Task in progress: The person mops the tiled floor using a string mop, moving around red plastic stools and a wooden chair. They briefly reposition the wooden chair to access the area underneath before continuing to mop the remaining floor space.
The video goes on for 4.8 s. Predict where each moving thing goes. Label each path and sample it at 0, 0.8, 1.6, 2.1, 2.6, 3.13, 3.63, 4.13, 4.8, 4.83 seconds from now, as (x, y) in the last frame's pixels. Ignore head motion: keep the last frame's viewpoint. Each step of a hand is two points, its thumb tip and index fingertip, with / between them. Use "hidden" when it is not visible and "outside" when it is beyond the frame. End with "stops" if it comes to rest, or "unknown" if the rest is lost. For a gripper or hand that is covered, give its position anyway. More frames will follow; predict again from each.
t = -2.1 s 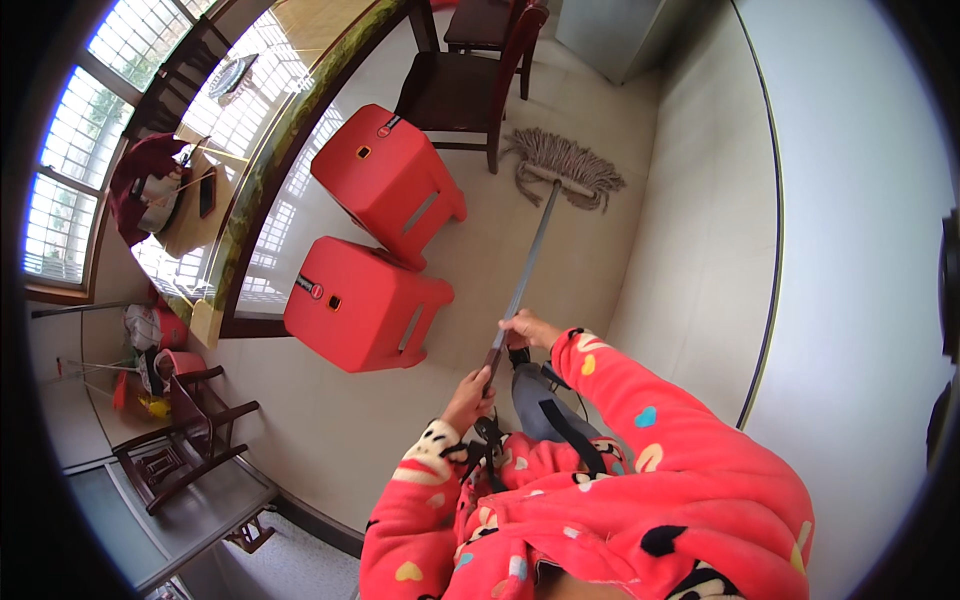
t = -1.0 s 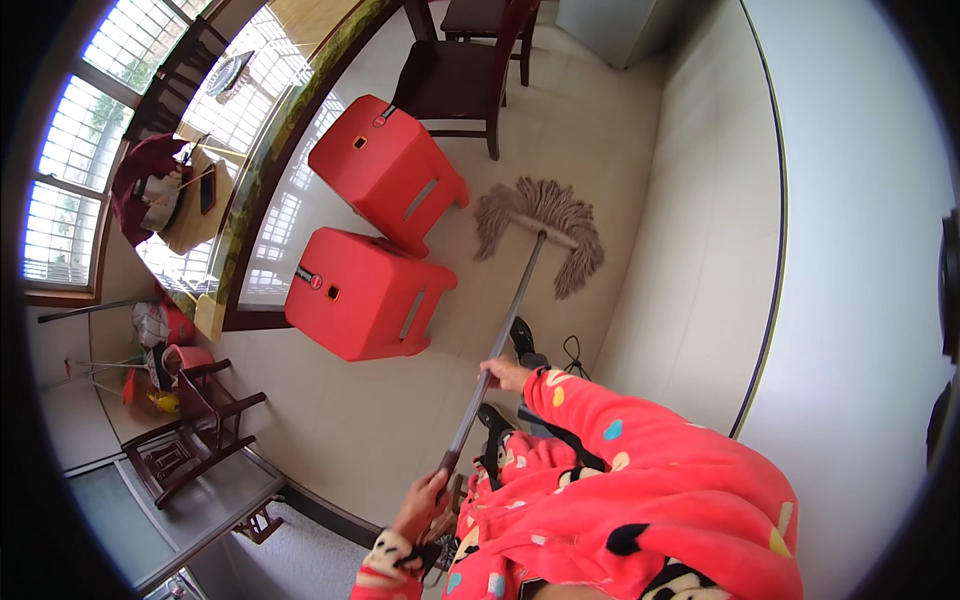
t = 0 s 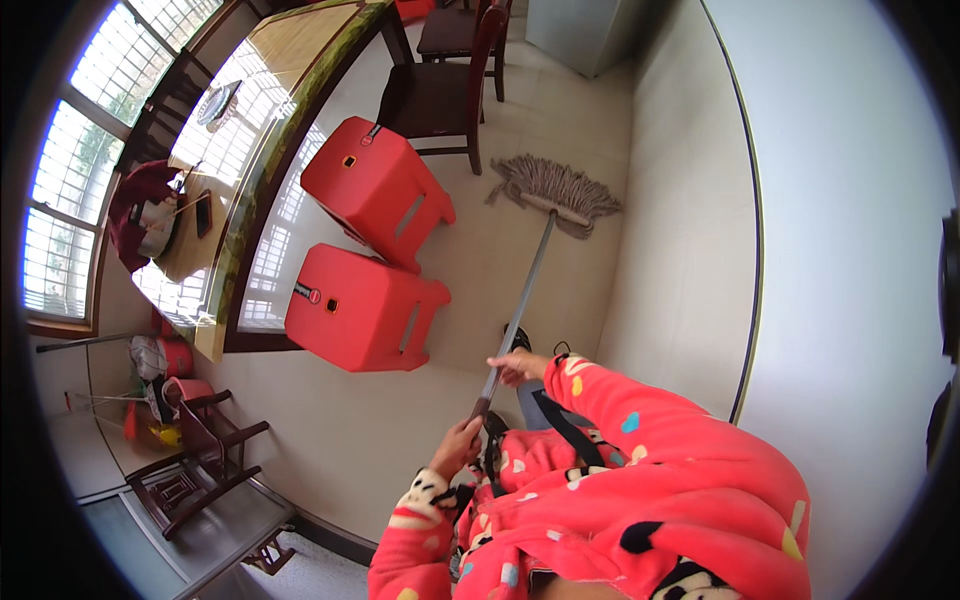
string mop with metal handle: (552, 214) (549, 285) (584, 150) (530, 261) (482, 327) (507, 181) (504, 233) (461, 418) (492, 359) (492, 356)
left hand: (479, 420)/(485, 426) (440, 527)/(450, 530) (543, 295)/(547, 308) (443, 478)/(455, 488) (424, 571)/(434, 587) (483, 356)/(493, 369) (458, 427)/(468, 434) (378, 594)/(386, 599) (332, 540)/(349, 547) (334, 540)/(350, 547)
right hand: (488, 361)/(498, 372) (485, 412)/(482, 414) (552, 258)/(550, 264) (468, 391)/(470, 410) (455, 449)/(455, 454) (508, 287)/(508, 290) (481, 349)/(487, 351) (412, 517)/(419, 522) (408, 442)/(407, 446) (408, 443)/(407, 446)

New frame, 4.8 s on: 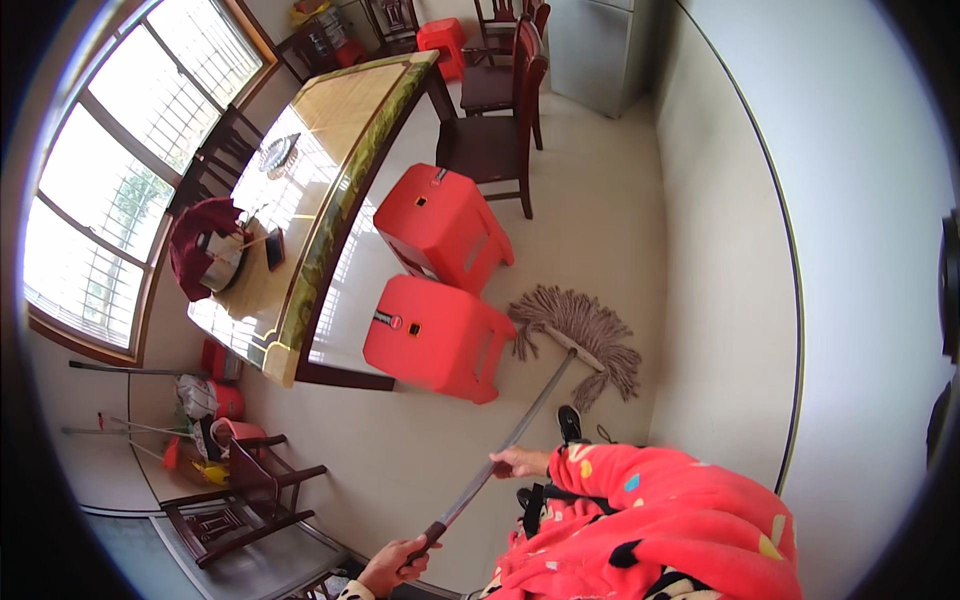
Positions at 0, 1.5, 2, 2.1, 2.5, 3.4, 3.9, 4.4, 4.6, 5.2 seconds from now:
string mop with metal handle: (573, 352) (617, 401) (628, 352) (639, 301) (672, 229) (652, 335) (596, 486) (613, 441) (640, 380) (660, 312)
left hand: (423, 541)/(439, 549) (493, 590)/outside (505, 550)/(513, 562) (535, 484)/(544, 501) (596, 343)/(605, 370) (596, 422)/(586, 429) (525, 562)/(519, 562) (547, 547)/(541, 547) (580, 479)/(572, 486) (602, 397)/(593, 404)
right hand: (490, 456)/(489, 461) (528, 511)/(531, 514) (543, 460)/(544, 465) (562, 404)/(562, 410) (616, 329)/(610, 336) (580, 513)/(570, 516) outside outside (545, 580)/(558, 574) (579, 474)/(584, 469)

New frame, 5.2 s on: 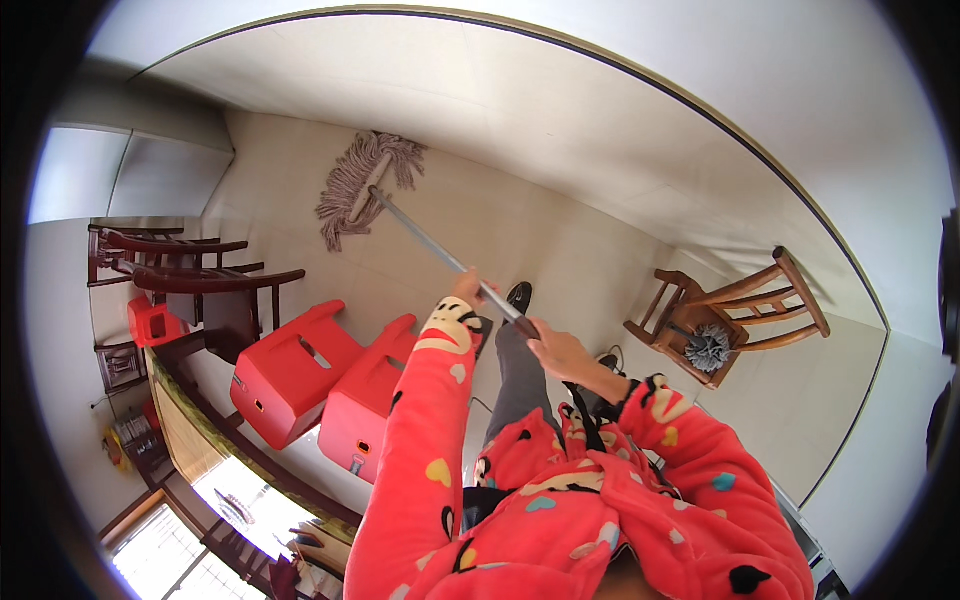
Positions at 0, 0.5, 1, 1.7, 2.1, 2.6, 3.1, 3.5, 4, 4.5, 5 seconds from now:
string mop with metal handle: (375, 190) (539, 305) (534, 312) (315, 246) (376, 270) (555, 332) (525, 292) (371, 203) (355, 222) (499, 360) (512, 357)
left hand: (473, 265)/(481, 275) (670, 377)/(672, 381) (701, 374)/(704, 377) (411, 292)/(429, 295) (531, 310)/(542, 318) (663, 382)/(662, 388) (647, 364)/(649, 369) (501, 263)/(516, 272) (500, 282)/(508, 287) (682, 383)/(689, 395) (691, 389)/(696, 399)
right hand: (535, 345)/(535, 331) (732, 461)/(732, 438) (764, 449)/(764, 426) (458, 336)/(453, 327) (592, 369)/(584, 358) (742, 490)/(737, 471) (729, 470)/(728, 452) (559, 330)/(556, 315) (544, 335)/(536, 308) (728, 443)/(723, 417) (750, 459)/(746, 435)

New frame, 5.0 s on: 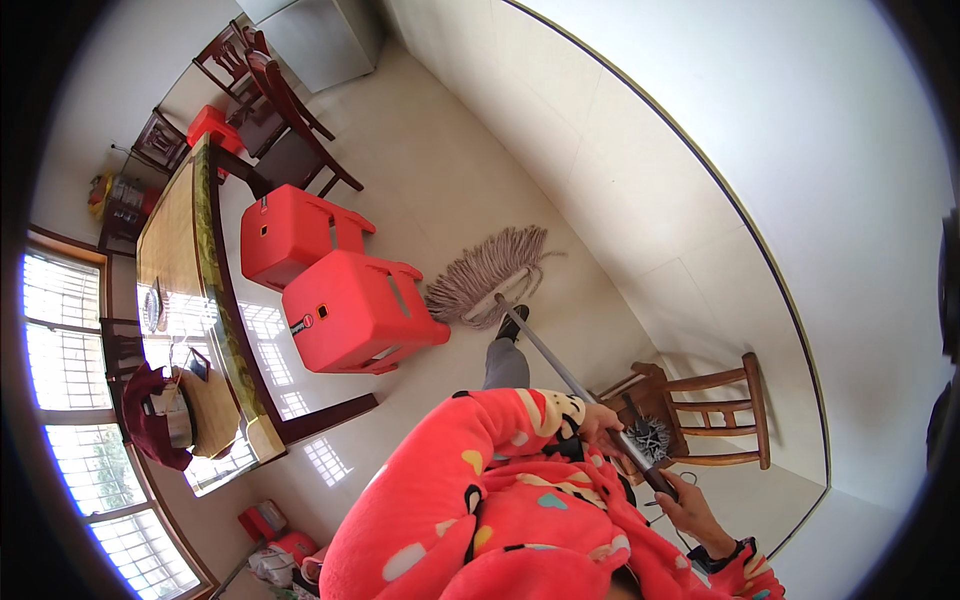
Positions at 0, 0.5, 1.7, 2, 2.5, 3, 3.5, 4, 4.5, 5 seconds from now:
string mop with metal handle: (499, 298) (422, 172) (556, 256) (575, 294) (520, 191) (480, 129) (523, 250) (522, 264) (453, 143) (456, 151)
left hand: (624, 429)/(624, 443) (516, 281)/(520, 289) (629, 427)/(629, 420) (659, 443)/(657, 451) (592, 350)/(593, 348) (528, 247)/(527, 242) (617, 430)/(606, 434) (622, 447)/(612, 453) (513, 264)/(507, 259) (531, 285)/(528, 285)
right hand: (660, 496)/(663, 474) (532, 318)/(533, 304) (653, 467)/(653, 446) (680, 507)/(686, 484) (621, 387)/(625, 365) (533, 271)/(535, 257) (622, 466)/(626, 444) (631, 486)/(635, 465) (523, 289)/(522, 277) (537, 296)/(541, 274)

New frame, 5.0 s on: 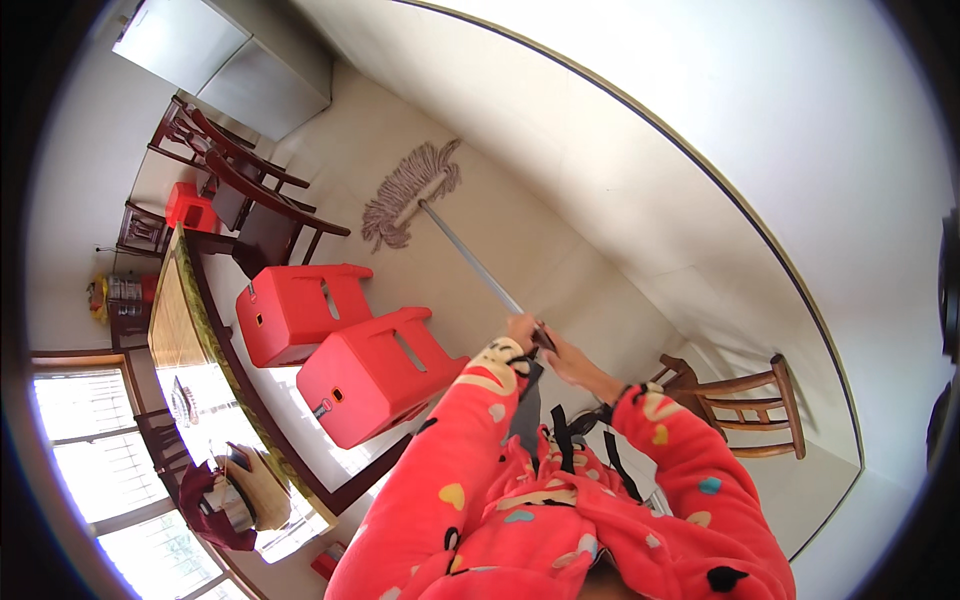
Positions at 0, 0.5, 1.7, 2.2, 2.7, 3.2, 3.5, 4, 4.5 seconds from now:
string mop with metal handle: (423, 204) (531, 331) (411, 185) (476, 270) (495, 296) (427, 222) (419, 196) (440, 218) (463, 276)
left hand: (538, 328)/(535, 328) (646, 431)/(646, 437) (518, 333)/(520, 328) (621, 431)/(619, 432) (656, 433)/(655, 438) (579, 229)/(580, 231) (546, 153)/(551, 158) (561, 226)/(559, 219) (576, 355)/(579, 357)
right hand: (545, 353)/(545, 324) (683, 511)/(686, 486) (472, 331)/(495, 316) (557, 462)/(552, 458) (570, 472)/(569, 464) (502, 369)/(500, 354) (513, 318)/(506, 299) (512, 422)/(502, 390) (603, 577)/(593, 585)

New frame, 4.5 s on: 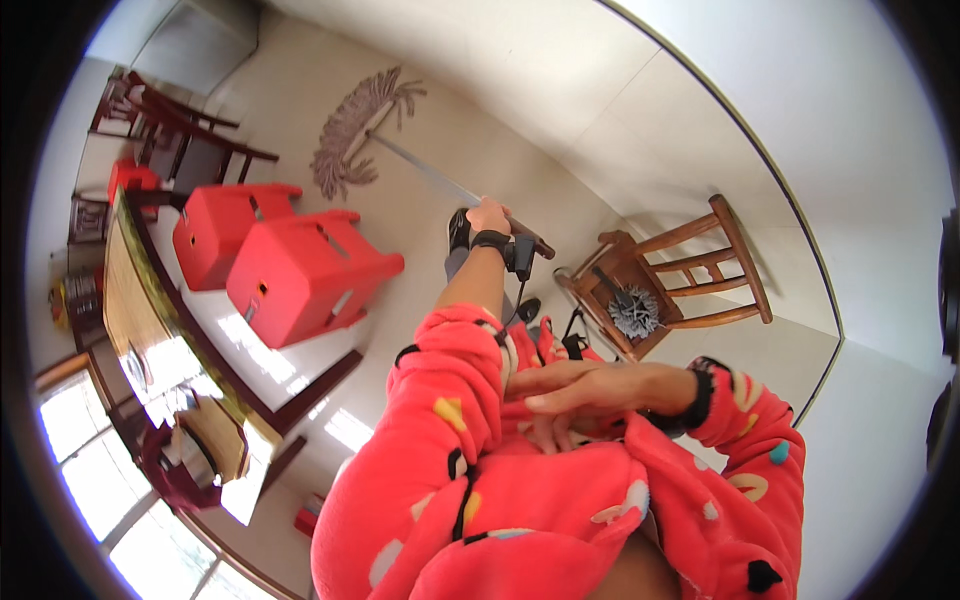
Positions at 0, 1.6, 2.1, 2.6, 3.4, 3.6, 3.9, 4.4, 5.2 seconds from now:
string mop with metal handle: (369, 133) (359, 121) (443, 195) (396, 143) (311, 64) (344, 82) (374, 114) (425, 149) (304, 46)
left hand: (492, 202)/(495, 206) (463, 200)/(472, 193) (577, 302)/(580, 315) (578, 260)/(575, 262) (465, 70)/(447, 71) (582, 145)/(560, 145) (656, 272)/(643, 259) (736, 387)/(746, 376) (441, 103)/(420, 79)
right hand: (532, 400)/(523, 419) (494, 228)/(517, 222) (606, 343)/(605, 328) (558, 275)/(550, 260) (424, 98)/(421, 88) (461, 139)/(458, 127) (513, 212)/(512, 196) (628, 279)/(623, 262) (385, 70)/(391, 74)

